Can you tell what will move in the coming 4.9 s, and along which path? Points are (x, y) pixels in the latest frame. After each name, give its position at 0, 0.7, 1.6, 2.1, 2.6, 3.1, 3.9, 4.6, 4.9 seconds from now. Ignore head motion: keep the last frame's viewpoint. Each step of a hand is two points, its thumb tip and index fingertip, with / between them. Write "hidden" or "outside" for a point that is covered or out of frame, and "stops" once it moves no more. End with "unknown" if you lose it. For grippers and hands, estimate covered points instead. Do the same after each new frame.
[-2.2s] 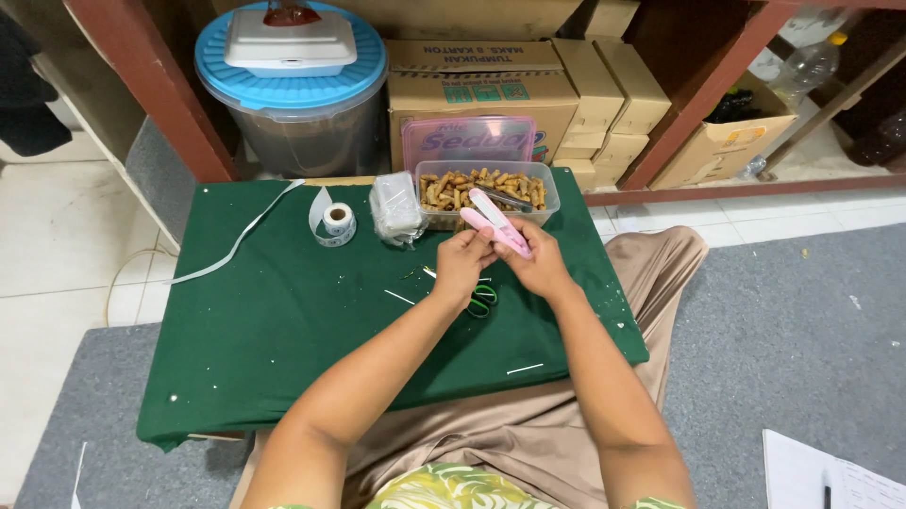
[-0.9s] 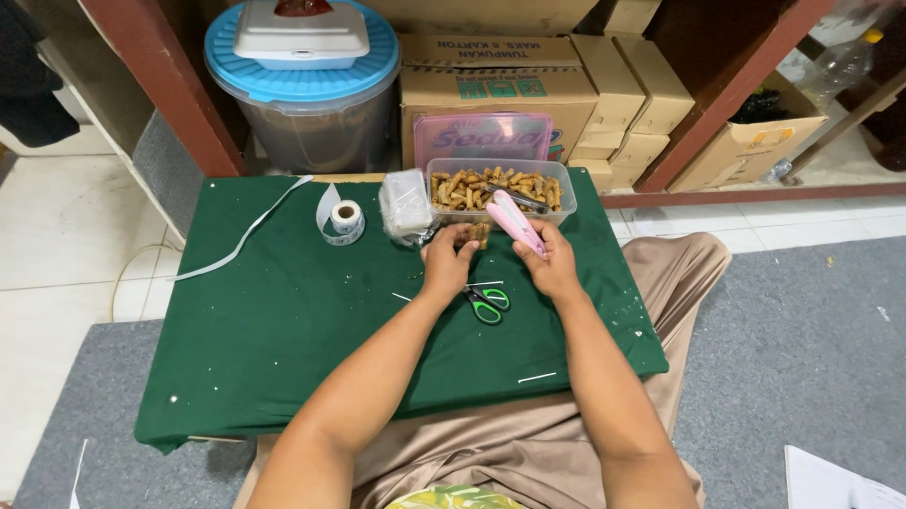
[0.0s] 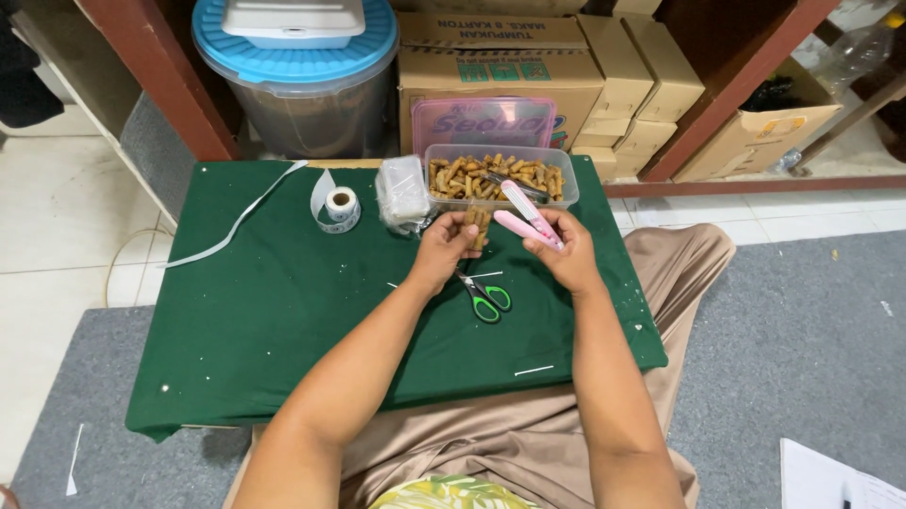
pink handheld heat sealer: (528, 219) (513, 216) (512, 235) (510, 235) (508, 234) (507, 233) stops
small clear bag of snacks: (476, 229) (471, 233) (468, 236) (465, 240) (465, 241) (470, 239) (474, 235) (471, 249) (467, 241)
left hand: (477, 225)/(474, 216) (485, 244)/(477, 229) (487, 245)/(478, 229) (489, 251)/(481, 232) (489, 252)/(484, 233) (490, 250)/(482, 233) (495, 245)/(484, 218) (488, 241)/(483, 217) (490, 246)/(464, 188)
right hand: (522, 242)/(536, 212) (523, 237)/(520, 223) (507, 261)/(516, 226) (506, 259)/(515, 229) (507, 255)/(514, 231) (510, 252)/(513, 235) (511, 247)/(513, 237) (501, 252)/(506, 240) (503, 248)/(509, 237)

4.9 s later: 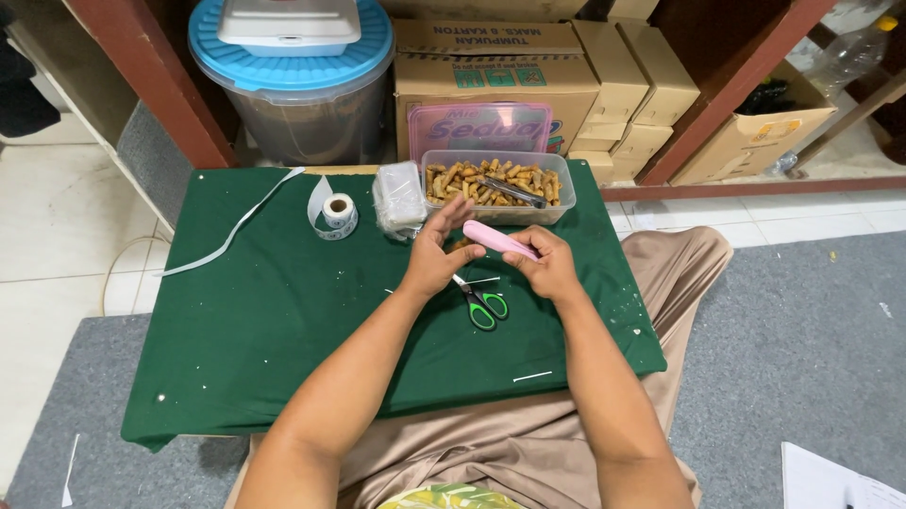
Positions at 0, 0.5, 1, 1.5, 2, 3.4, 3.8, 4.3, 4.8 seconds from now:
pink handheld heat sealer: (498, 240) (491, 243) (490, 244) (489, 246) (489, 246) (500, 241) (499, 241) (501, 236) (533, 211)
left hand: (487, 251)/(461, 194) (480, 241)/(475, 220) (485, 245)/(482, 227) (485, 246)/(483, 232) (484, 246)/(480, 232) (482, 248)/(483, 228) (482, 250)/(483, 235) (478, 246)/(477, 231) (488, 250)/(483, 238)
right hand: (501, 254)/(507, 242) (493, 256)/(501, 243) (487, 253)/(489, 241) (487, 255)/(490, 243) (486, 255)/(490, 244) (498, 249)/(501, 241) (497, 250)/(501, 241) (499, 247)/(503, 231) (536, 222)/(530, 212)

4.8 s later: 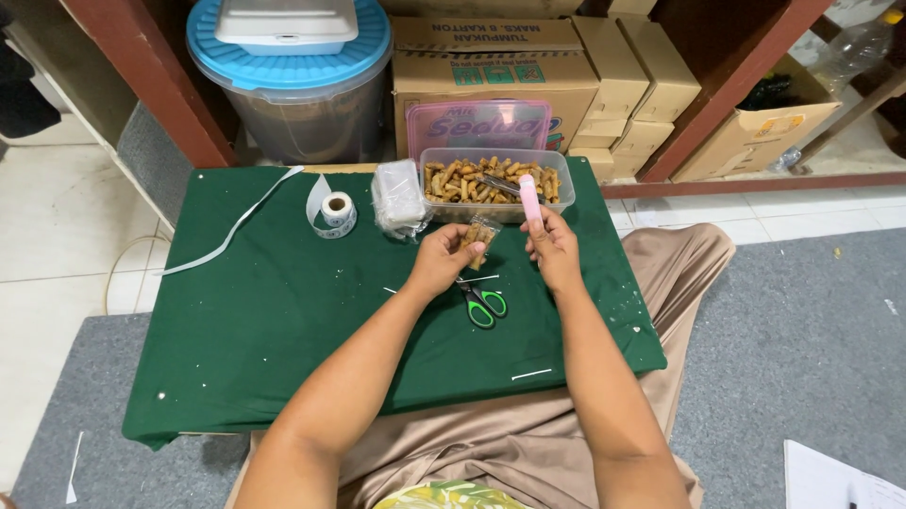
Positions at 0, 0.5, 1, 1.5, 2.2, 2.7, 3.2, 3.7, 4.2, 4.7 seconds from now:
pink handheld heat sealer: (532, 206) (535, 218) (533, 225) (536, 224) (535, 227) (526, 220) (509, 236) stops
small clear bag of snacks: (478, 242) (490, 256) (493, 259) (488, 254) (487, 254) (480, 238) stops
left hand: (487, 246)/(483, 234) (497, 265)/(493, 253) (499, 271)/(497, 258) (496, 264)/(493, 248) (494, 263)/(491, 246) (486, 247)/(480, 228) stops
right hand: (535, 218)/(529, 208) (510, 246)/(523, 215) (506, 252)/(514, 222) (507, 252)/(516, 221) (504, 257)/(512, 223) (519, 240)/(515, 227) (506, 240)/(502, 231) (510, 238)/(501, 230) (504, 238)/(501, 238) (499, 240)/(501, 237)

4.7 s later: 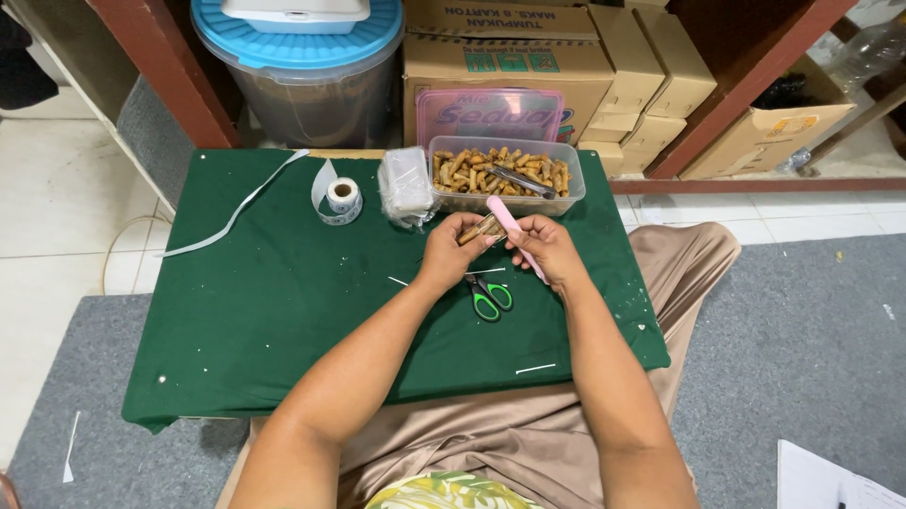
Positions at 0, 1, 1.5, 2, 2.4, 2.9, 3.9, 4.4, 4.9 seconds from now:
pink handheld heat sealer: (514, 233) (504, 229) (495, 230) (492, 229) (492, 230) (494, 229) (497, 222) (505, 214) (509, 222)
small clear bag of snacks: (481, 230) (475, 233) hidden hidden hidden hidden (460, 223) (475, 215) (475, 217)
left hand: (491, 237)/(482, 219) (495, 238)/(481, 197) (489, 231)/(485, 210) (485, 224)/(481, 209) (482, 223)/(477, 208) (487, 225)/(480, 211) (489, 223)/(454, 177) (483, 221)/(477, 201) (482, 222)/(475, 206)
right hand: (508, 232)/(509, 229) (498, 243)/(510, 228) (492, 241)/(503, 228) (491, 234)/(496, 217) (489, 240)/(494, 225) (493, 238)/(497, 227) (503, 237)/(508, 227) (516, 227)/(511, 227) (516, 227)/(509, 229)

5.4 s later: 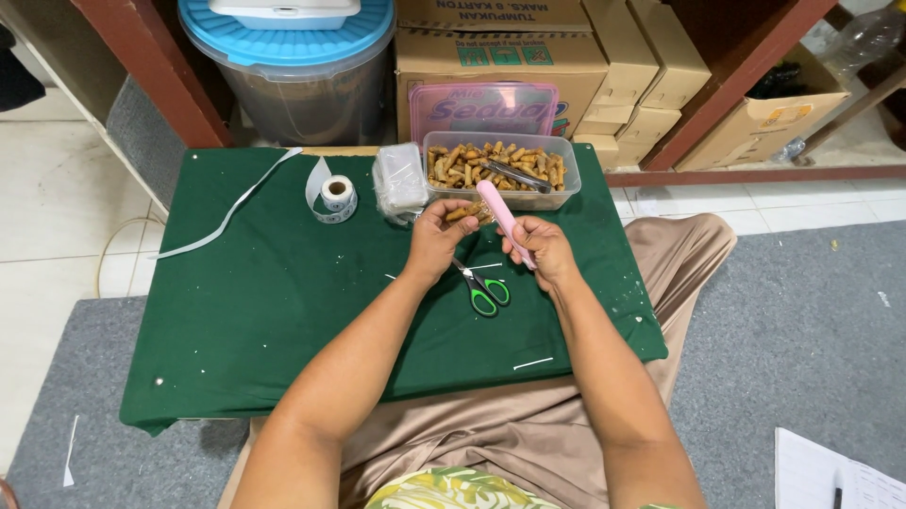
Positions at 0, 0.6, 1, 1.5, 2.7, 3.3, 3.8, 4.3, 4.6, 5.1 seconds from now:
pink handheld heat sealer: (503, 218) (504, 210) (503, 210) (522, 194) (521, 198) (500, 211) (499, 210) (500, 210) (494, 220) (485, 225)
left hand: (475, 218)/(468, 201) (482, 221)/(468, 208) (480, 220)/(467, 207) (471, 215)/(460, 202) (492, 235)/(483, 217) (476, 219)/(465, 207) (480, 222)/(468, 210) (483, 223)/(468, 207) (478, 216)/(464, 189) (478, 223)/(464, 204)
right hand: (510, 223)/(503, 225) (507, 225)/(512, 215) (506, 225)/(510, 217) (525, 212)/(529, 201) (503, 231)/(516, 217) (502, 228)/(505, 217) (510, 221)/(507, 222) (511, 222)/(511, 225) (498, 229)/(502, 228) (489, 234)/(496, 233)

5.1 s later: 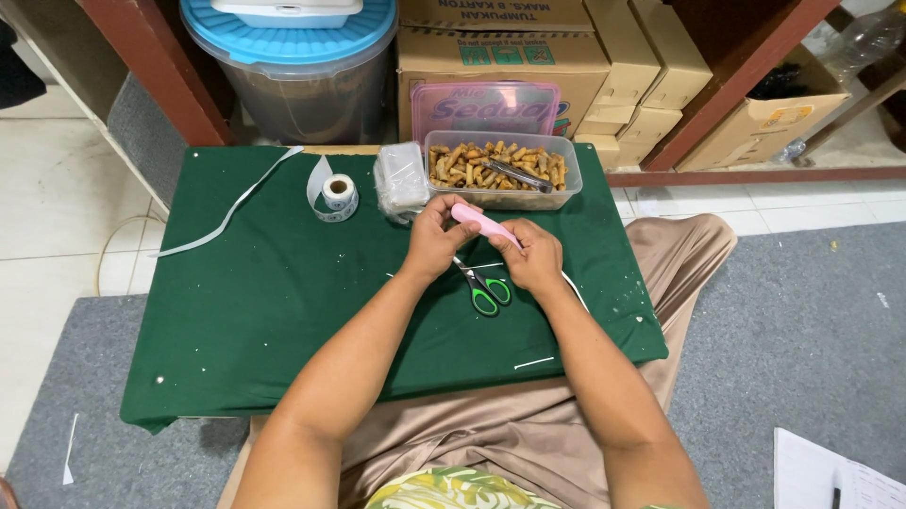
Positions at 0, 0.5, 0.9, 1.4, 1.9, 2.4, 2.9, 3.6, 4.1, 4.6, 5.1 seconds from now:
pink handheld heat sealer: (486, 225) (484, 226) (485, 224) (483, 227) (483, 225) (486, 225) (485, 226) (496, 209) stops
small clear bag of snacks: hidden hidden hidden hidden hidden (464, 237) (465, 238) (473, 221) (467, 217) stops
left hand: (478, 222)/(465, 204) (480, 224)/(465, 208) (487, 225)/(463, 197) (486, 229)/(470, 211) (481, 215)/(475, 200) (467, 206)/(474, 198) (467, 207)/(473, 202) (476, 216)/(464, 188) stops
right hand: (490, 233)/(497, 233) (489, 235)/(495, 236) (489, 232)/(496, 233) (486, 236)/(493, 235) (488, 233)/(495, 233) (489, 232)/(496, 232) (487, 234)/(495, 234) (507, 219)/(506, 230) stops

